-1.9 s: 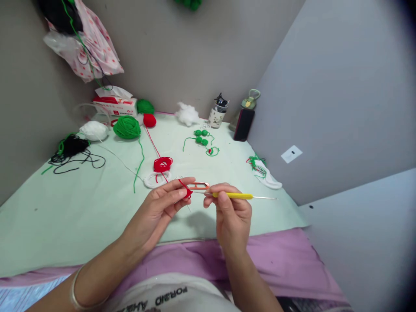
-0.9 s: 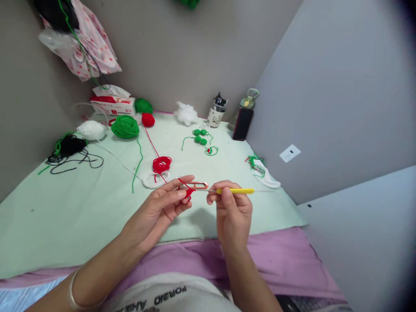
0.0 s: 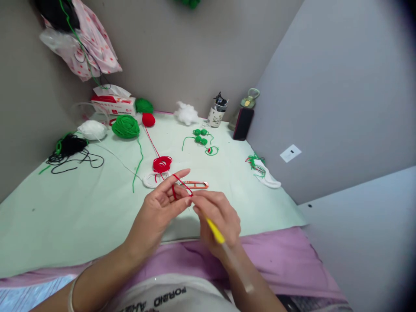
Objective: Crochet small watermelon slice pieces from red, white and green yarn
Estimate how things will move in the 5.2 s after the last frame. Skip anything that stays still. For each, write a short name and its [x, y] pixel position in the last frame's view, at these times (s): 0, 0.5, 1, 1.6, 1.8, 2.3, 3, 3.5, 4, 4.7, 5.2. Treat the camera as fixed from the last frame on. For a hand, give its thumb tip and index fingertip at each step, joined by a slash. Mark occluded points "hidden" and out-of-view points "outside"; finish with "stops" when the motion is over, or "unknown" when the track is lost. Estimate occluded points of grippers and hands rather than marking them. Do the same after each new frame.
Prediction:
yellow-handled crochet hook: [215, 231] [227, 204] [230, 198] [235, 189] [215, 214] [233, 189] [237, 205] [204, 225] [228, 195] [217, 221] [232, 208]
left hand: [194, 193]/[191, 171] [195, 193]/[196, 180] [187, 187]/[191, 179] [191, 189]/[192, 177] [195, 192]/[190, 169] [194, 198]/[197, 180] [191, 189]/[193, 178] [191, 186]/[194, 177] [190, 188]/[189, 173] [194, 193]/[194, 174] [191, 191]/[191, 173]
right hand: [199, 208]/[188, 198] [205, 194]/[195, 191] [213, 193]/[205, 191] [219, 186]/[210, 188] [201, 196]/[192, 191] [220, 188]/[209, 190] [212, 198]/[201, 193] [196, 203]/[186, 193] [210, 192]/[200, 190] [201, 198]/[191, 190] [207, 201]/[194, 194]

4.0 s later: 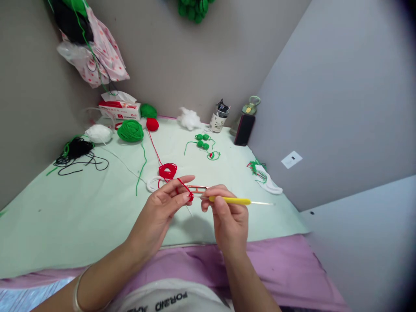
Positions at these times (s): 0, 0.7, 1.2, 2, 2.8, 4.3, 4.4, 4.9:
yellow-handled crochet hook: [231, 200] [220, 225] [235, 213] [207, 232] [234, 196] [228, 219] stops
right hand: [214, 196]/[204, 195] [204, 202]/[196, 194] [210, 205]/[198, 198] [200, 206]/[191, 198] [219, 194]/[210, 194] [206, 208]/[193, 208] [206, 208]/[194, 208] [206, 205]/[194, 204]

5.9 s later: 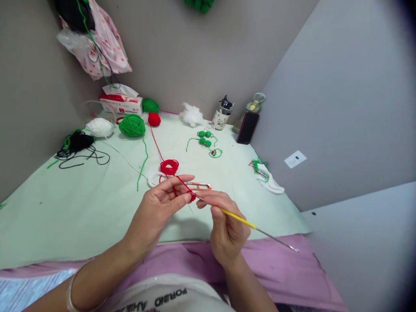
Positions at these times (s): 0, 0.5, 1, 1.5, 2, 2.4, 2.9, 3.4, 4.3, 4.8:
yellow-handled crochet hook: [238, 218] [239, 218] [229, 218] [238, 201] [233, 221] [219, 221] [209, 196] [210, 177] [207, 166] [192, 182]
small red crochet piece: [192, 197] [192, 198] [193, 197] [194, 197] [191, 196] [186, 193] [170, 191] [167, 198] [189, 171] [188, 165]
left hand: [193, 192]/[193, 177] [194, 193]/[195, 179] [194, 197]/[194, 178] [196, 192]/[193, 174] [192, 194]/[191, 178] [188, 185]/[191, 171] [175, 185]/[179, 164] [173, 199]/[185, 175] [196, 166]/[195, 164] [193, 159]/[187, 165]
right hand: [213, 206]/[202, 201] [213, 207]/[202, 203] [207, 205]/[197, 201] [221, 196]/[209, 196] [208, 208]/[197, 203] [199, 202]/[189, 194] [188, 189]/[174, 188] [205, 175]/[194, 185] [190, 178]/[188, 164] [191, 163]/[194, 171]

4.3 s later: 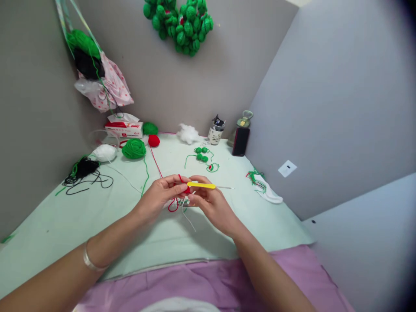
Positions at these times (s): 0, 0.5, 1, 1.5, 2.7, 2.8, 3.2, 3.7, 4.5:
yellow-handled crochet hook: [202, 185] [190, 200] [179, 207] [176, 220] [174, 209] [174, 209] [170, 210] [169, 213] [169, 214]
small red crochet piece: [187, 190] [186, 184] [187, 183] [183, 187] [178, 189] [178, 189] [179, 186] [182, 186] [184, 186]
left hand: [191, 186]/[191, 183] [190, 179]/[185, 184] [190, 183]/[187, 185] [187, 188]/[190, 185] [182, 180]/[185, 179] [181, 180]/[184, 178] [182, 180]/[184, 178] [186, 183]/[187, 180] [185, 184]/[185, 184]
right hand: [187, 196]/[186, 184] [188, 182]/[191, 189] [192, 174]/[193, 183] [186, 180]/[194, 189] [181, 185]/[180, 187] [181, 188]/[177, 189] [182, 187]/[179, 189] [185, 183]/[183, 186] [185, 183]/[185, 185]

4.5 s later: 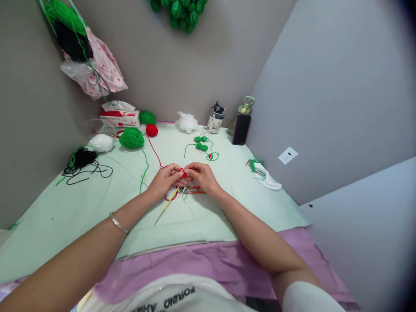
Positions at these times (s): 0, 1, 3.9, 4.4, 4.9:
small red crochet piece: [184, 174] [182, 175] hidden [170, 169] [170, 178]
orange thread snips: [193, 190] [193, 190] [187, 173] [200, 171] [200, 171]
right hand: [184, 171]/[185, 173] [186, 174]/[185, 175] [185, 168]/[183, 179] [167, 195]/[157, 196] [170, 205]/[167, 204]

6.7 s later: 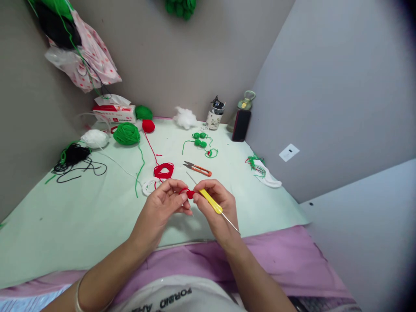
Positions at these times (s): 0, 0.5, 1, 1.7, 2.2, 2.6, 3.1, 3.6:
yellow-handled crochet hook: [211, 201] [210, 202] [213, 197] [230, 200] [229, 205] [223, 235] [229, 219] [220, 198]
small red crochet piece: [190, 194] [188, 194] [191, 199] [185, 200] [186, 201] [185, 201] [187, 204] [187, 205]
right hand: [194, 194]/[196, 192] [191, 196]/[195, 192] [196, 191]/[195, 189] [217, 194]/[207, 195] [213, 198]/[203, 198] [199, 218]/[189, 204] [205, 207]/[196, 203] [202, 193]/[195, 194]

